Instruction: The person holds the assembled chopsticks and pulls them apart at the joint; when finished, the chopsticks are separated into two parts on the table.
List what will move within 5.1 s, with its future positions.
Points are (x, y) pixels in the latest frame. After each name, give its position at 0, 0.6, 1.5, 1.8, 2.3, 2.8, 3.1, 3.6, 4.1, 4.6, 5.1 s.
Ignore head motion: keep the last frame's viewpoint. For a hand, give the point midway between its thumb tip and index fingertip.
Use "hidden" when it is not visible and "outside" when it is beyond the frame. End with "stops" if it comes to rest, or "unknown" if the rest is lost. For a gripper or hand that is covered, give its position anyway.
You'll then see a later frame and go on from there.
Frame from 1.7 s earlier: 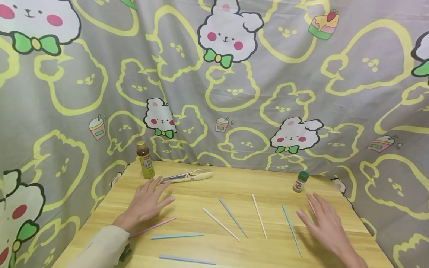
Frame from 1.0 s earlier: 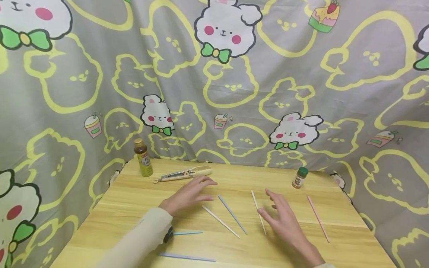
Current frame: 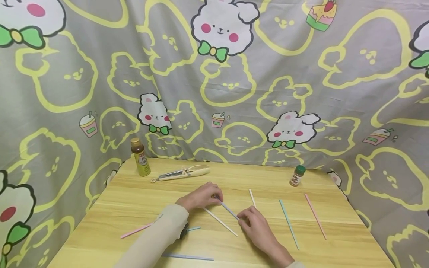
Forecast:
purple chopstick handle half: (225, 206) (221, 204) (217, 212) (207, 207) (196, 193) (198, 184) (199, 186) (199, 190) stops
purple chopstick tip half: (238, 219) (240, 209) (235, 213) (246, 209) (255, 196) (238, 187) (232, 186) (227, 191) stops
left hand: (222, 205) (221, 205) (225, 216) (215, 212) (199, 195) (201, 186) (201, 189) (201, 192) (201, 192) (191, 194) (180, 242)
right hand: (238, 223) (241, 211) (234, 217) (242, 213) (252, 199) (236, 189) (229, 188) (225, 193) stops

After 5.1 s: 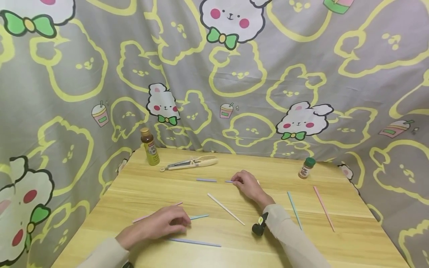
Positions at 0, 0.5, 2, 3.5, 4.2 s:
purple chopstick handle half: (180, 240) (185, 241) (214, 202) (192, 185) (198, 180)
purple chopstick tip half: (207, 244) (206, 245) (230, 204) (256, 188) (240, 185)
left hand: (188, 229) (188, 244) (218, 204) (196, 186) (201, 182)
right hand: (233, 184) (233, 184) (227, 206) (253, 190) (239, 187)

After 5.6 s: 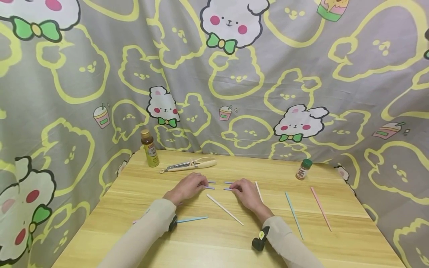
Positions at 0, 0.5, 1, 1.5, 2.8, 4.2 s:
white chopstick handle half: (216, 203) (216, 203) (219, 204) (215, 199) (214, 206) (182, 189)
white chopstick tip half: (235, 217) (235, 217) (236, 214) (230, 202) (232, 207) (268, 197)
left hand: (206, 189) (217, 198) (217, 207) (217, 201) (218, 209) (183, 192)
right hand: (232, 191) (232, 191) (232, 191) (228, 196) (231, 210) (265, 200)

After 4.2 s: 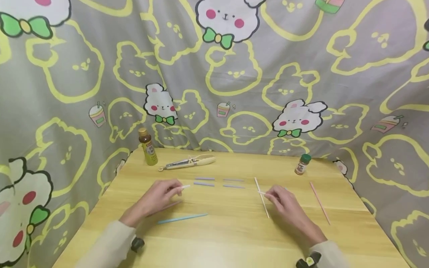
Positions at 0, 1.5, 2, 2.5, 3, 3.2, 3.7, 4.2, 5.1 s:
white chopstick handle half: (181, 188) (202, 190) stops
white chopstick tip half: (267, 194) (234, 193) stops
white chopstick handle half: (258, 187) (258, 187) (258, 187) (258, 187) (258, 187) (259, 189) (255, 183) (231, 185) (218, 201)
white chopstick tip half: (265, 208) (265, 208) (265, 208) (265, 208) (265, 208) (266, 211) (266, 197) (247, 192) (234, 201)
left hand: (182, 190) (200, 192) stops
right hand: (264, 196) (231, 196) (231, 196) (247, 192) (263, 199) (263, 201) (267, 195) (250, 193) (230, 201)

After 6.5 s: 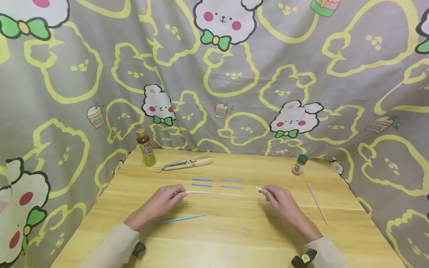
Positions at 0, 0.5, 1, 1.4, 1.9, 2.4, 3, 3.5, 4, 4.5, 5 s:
white chopstick handle half: (181, 194) (184, 195) (195, 197) (199, 201) stops
white chopstick tip half: (265, 191) (255, 195) (239, 198) (230, 203) stops
blue chopstick handle half: (168, 221) (168, 221) (168, 221) (168, 221) (168, 221) (168, 221) (168, 221) (176, 220) (185, 216) (201, 210) (204, 205)
blue chopstick tip half: (192, 217) (192, 217) (192, 217) (192, 217) (192, 217) (192, 217) (192, 217) (192, 217) (202, 215) (216, 210) (222, 206)
left hand: (187, 197) (187, 196) (197, 199) (201, 203) (200, 204) (197, 199) (178, 216) (177, 224) (185, 218) (202, 212) (210, 209)
right hand: (261, 193) (254, 197) (238, 200) (228, 205) (226, 204) (227, 205) (226, 205) (226, 204) (224, 200) (213, 211) (218, 209)

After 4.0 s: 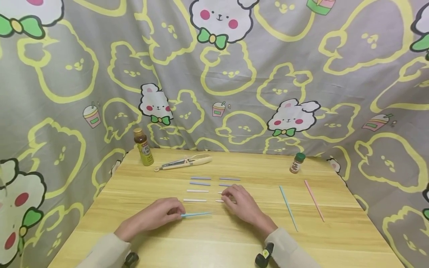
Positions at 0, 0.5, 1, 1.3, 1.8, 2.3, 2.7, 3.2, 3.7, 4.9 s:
blue chopstick handle half: (182, 215) (198, 209) (202, 204) (202, 203) (202, 206) (166, 194) (169, 198) (181, 203) (190, 209) (195, 211)
blue chopstick tip half: (200, 214) (214, 209) (219, 205) (219, 204) (220, 206) (262, 196) (252, 199) (236, 209) (226, 212) (228, 212)
left hand: (183, 218) (200, 211) (208, 208) (209, 208) (206, 210) (172, 196) (175, 201) (184, 206) (192, 211) (196, 212)
right hand: (222, 199) (211, 210) (216, 208) (217, 208) (218, 211) (258, 198) (249, 200) (232, 210) (224, 215) (257, 205)

